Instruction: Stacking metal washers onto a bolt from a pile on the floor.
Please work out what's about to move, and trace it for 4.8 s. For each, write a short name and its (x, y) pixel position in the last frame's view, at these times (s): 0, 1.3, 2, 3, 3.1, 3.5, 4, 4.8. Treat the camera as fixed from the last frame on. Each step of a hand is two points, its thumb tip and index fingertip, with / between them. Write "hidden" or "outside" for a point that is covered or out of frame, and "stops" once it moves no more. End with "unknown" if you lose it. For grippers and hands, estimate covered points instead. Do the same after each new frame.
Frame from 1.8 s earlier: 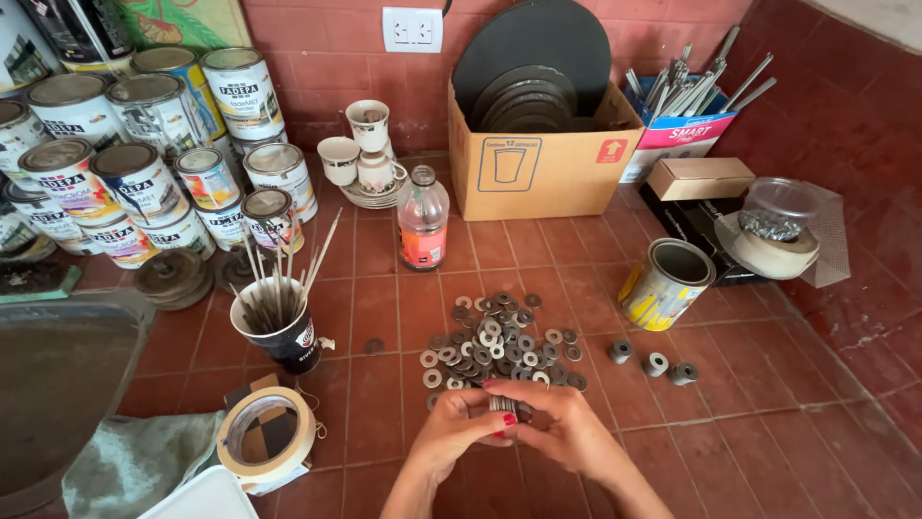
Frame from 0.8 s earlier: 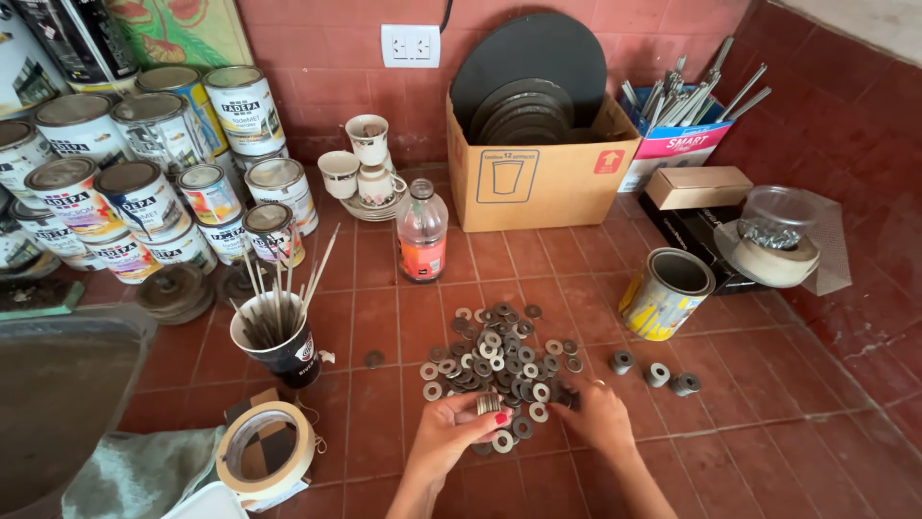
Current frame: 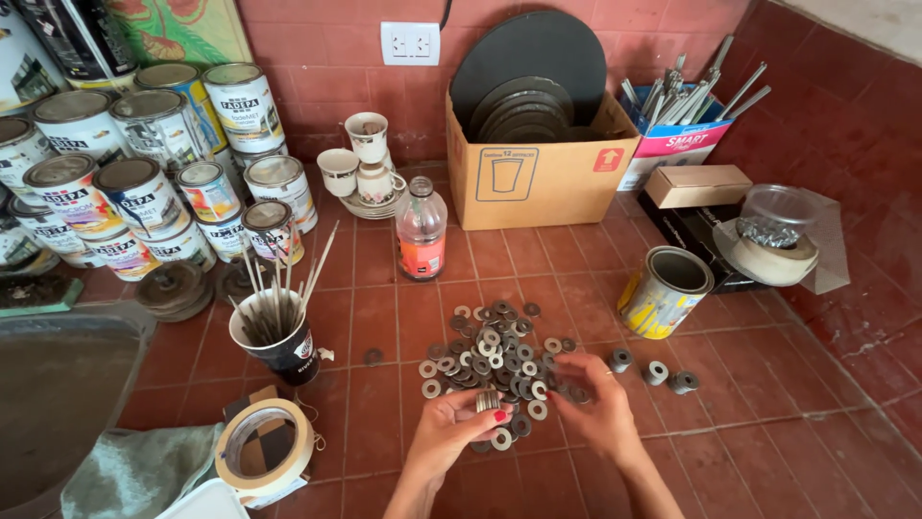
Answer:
stack of metal washers: (487, 402) (486, 403) (485, 400) (487, 380) (488, 376) (500, 378) (607, 356) (611, 390)
left hand: (504, 413)/(502, 392) (499, 411)/(497, 391) (498, 408)/(497, 394) (492, 386)/(497, 382) (493, 376)/(494, 376) (489, 374)/(493, 376) (496, 405)/(514, 395) (484, 424)/(492, 410)
right hand: (552, 398)/(558, 362) (543, 394)/(545, 379) (535, 399)/(537, 374) (496, 406)/(484, 364) (490, 401)/(473, 360) (488, 404)/(474, 384) (610, 376)/(592, 361) (610, 391)/(607, 395)

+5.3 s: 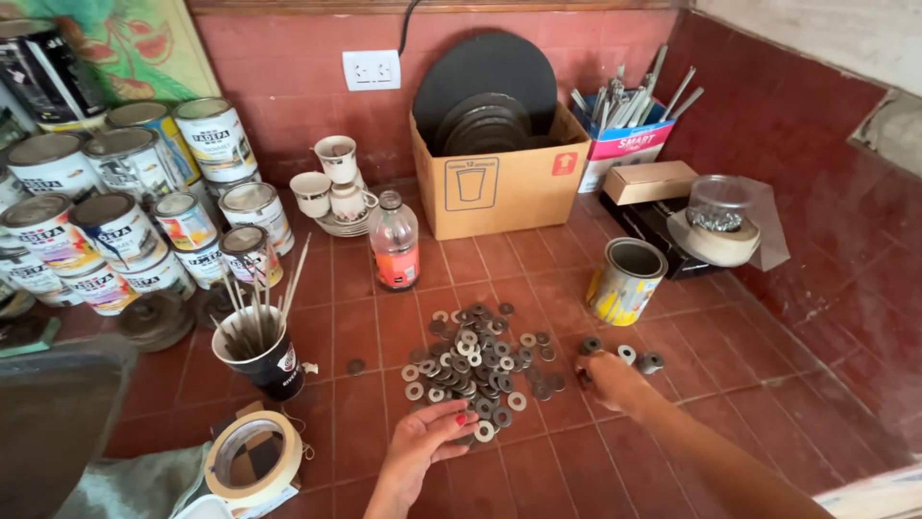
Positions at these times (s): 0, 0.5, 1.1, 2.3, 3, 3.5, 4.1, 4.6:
stack of metal washers: hidden hidden hidden (465, 343) (452, 373) (451, 372) (446, 367) (460, 369)
left hand: (463, 417)/(468, 404) (450, 415)/(451, 397) (404, 400)/(403, 372) (436, 382)/(443, 373) (454, 377)/(461, 366) (451, 375)/(455, 365) (451, 373)/(452, 363) (460, 377)/(466, 366)
right hand: (589, 382)/(579, 378) (587, 382)/(579, 378) (543, 352)/(540, 338) (467, 356)/(468, 332) (490, 368)/(476, 344) (466, 372)/(465, 356) (460, 378)/(470, 373) (466, 384)/(458, 343)

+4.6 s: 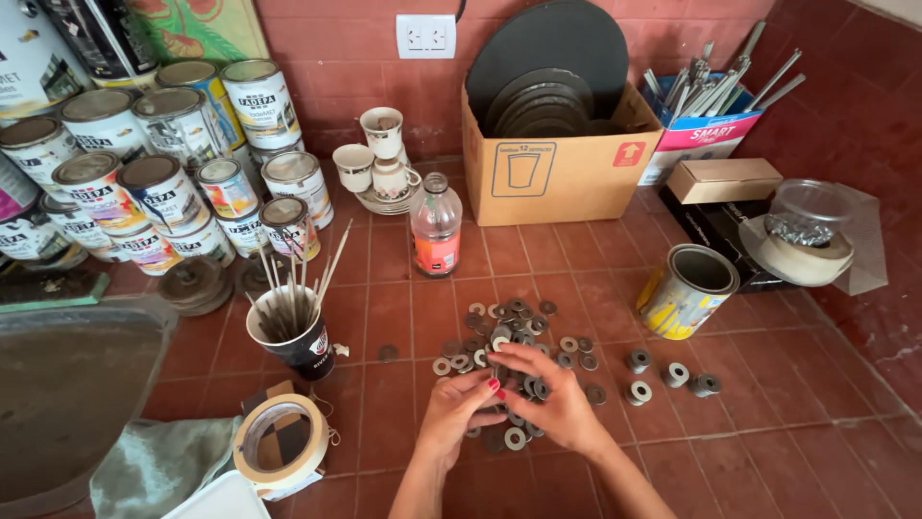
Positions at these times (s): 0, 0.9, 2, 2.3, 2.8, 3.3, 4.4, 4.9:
stack of metal washers: (497, 375) (482, 374) (485, 373) (493, 380) (503, 392) (510, 400) (500, 395) (499, 398)
left hand: (496, 383)/(503, 370) (487, 381)/(484, 363) (488, 380)/(488, 364) (492, 387)/(490, 369) (507, 404)/(504, 380) (516, 419)/(510, 385) (511, 415)/(504, 385) (506, 416)/(500, 384)
right hand: (503, 393)/(498, 348) (519, 366)/(515, 347) (515, 379)/(518, 351) (505, 401)/(510, 364) (499, 413)/(499, 374) (508, 416)/(499, 388) (540, 404)/(538, 379) (507, 421)/(501, 389)

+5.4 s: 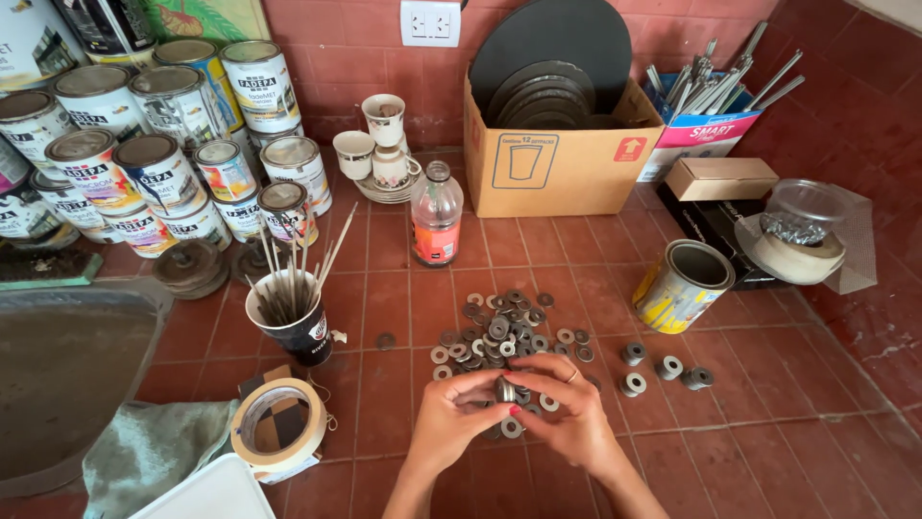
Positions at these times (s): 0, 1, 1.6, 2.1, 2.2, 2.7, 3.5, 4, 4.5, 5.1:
stack of metal washers: (506, 391) (508, 392) (506, 394) (505, 392) (508, 392) (513, 400) (518, 403) (520, 404) (514, 400) (510, 401)
single metal washer: (549, 401) (549, 401) (548, 398) (542, 364) (545, 364) (530, 397) hidden hidden hidden hidden
left hand: (515, 409)/(507, 373) (518, 413)/(510, 374) (515, 414)/(508, 378) (515, 413)/(507, 376) (518, 413)/(510, 376) (522, 423)/(518, 380) (525, 427)/(521, 385) (527, 428)/(520, 385) (524, 426)/(515, 382) (518, 426)/(511, 383)
right hand: (510, 406)/(507, 377) (548, 418)/(548, 397) (549, 410)/(553, 387) (549, 385)/(549, 347) (550, 383)/(545, 351) (535, 416)/(531, 380) (524, 426)/(521, 387) (521, 425)/(521, 387) (612, 382)/(630, 353) (628, 390)/(635, 374)

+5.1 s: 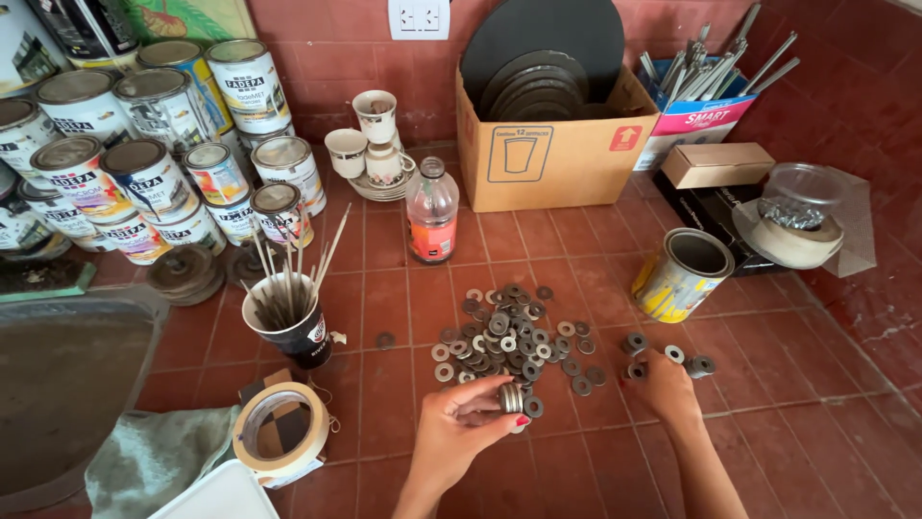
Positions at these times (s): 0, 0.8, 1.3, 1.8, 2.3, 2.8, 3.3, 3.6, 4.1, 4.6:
stack of metal washers: (637, 372) (632, 374) (631, 374) (626, 372) (595, 388) (591, 374) (612, 398) (618, 407) stops
right hand: (629, 380)/(635, 364) (626, 387)/(628, 366) (621, 392)/(630, 369) (621, 387)/(623, 380) (589, 396)/(575, 390) (574, 404)/(584, 330) (585, 438)/(617, 332) (588, 450)/(626, 339) (591, 460)/(629, 344) (591, 464)/(630, 347)

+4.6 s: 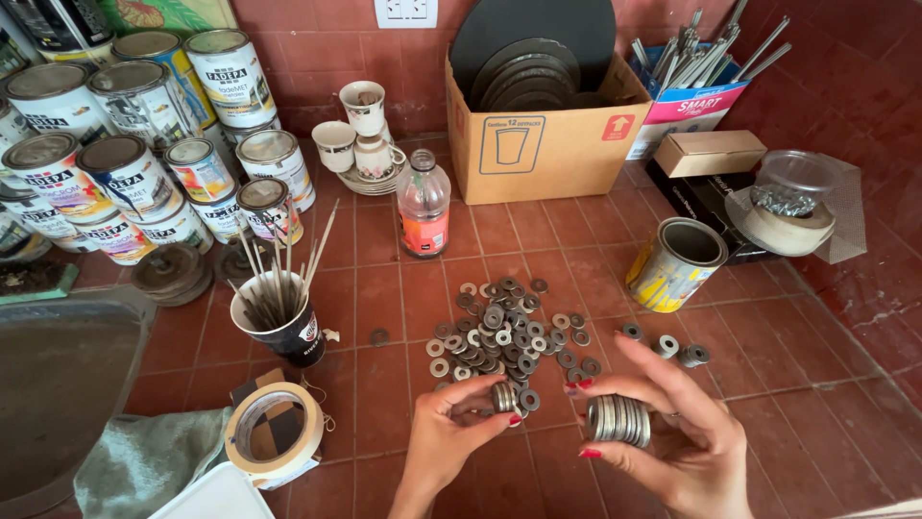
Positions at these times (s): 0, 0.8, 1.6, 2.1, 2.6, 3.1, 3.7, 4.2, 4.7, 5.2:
stack of metal washers: (618, 420) (614, 424) (646, 377) (640, 378) (647, 383) stops
stack of metal washers: (504, 396) (505, 396) (498, 397) (496, 396) (489, 396) (498, 398) (498, 396) (512, 408) (525, 423) (517, 420)
left hand: (515, 420)/(506, 379) (517, 420)/(505, 378) (509, 418)/(503, 376) (507, 417)/(500, 375) (503, 416)/(493, 376) (510, 419)/(500, 376) (510, 417)/(501, 374) (529, 430)/(515, 382) (532, 440)/(526, 398) (529, 439)/(519, 396)
right hand: (587, 460)/(625, 342) (581, 465)/(589, 390) (651, 383)/(648, 382) (642, 388)/(642, 384) (544, 413)/(539, 392) (534, 413)/(532, 391) (556, 380)/(562, 359) (539, 420)/(540, 382) (543, 442)/(528, 407) (540, 435)/(521, 404)

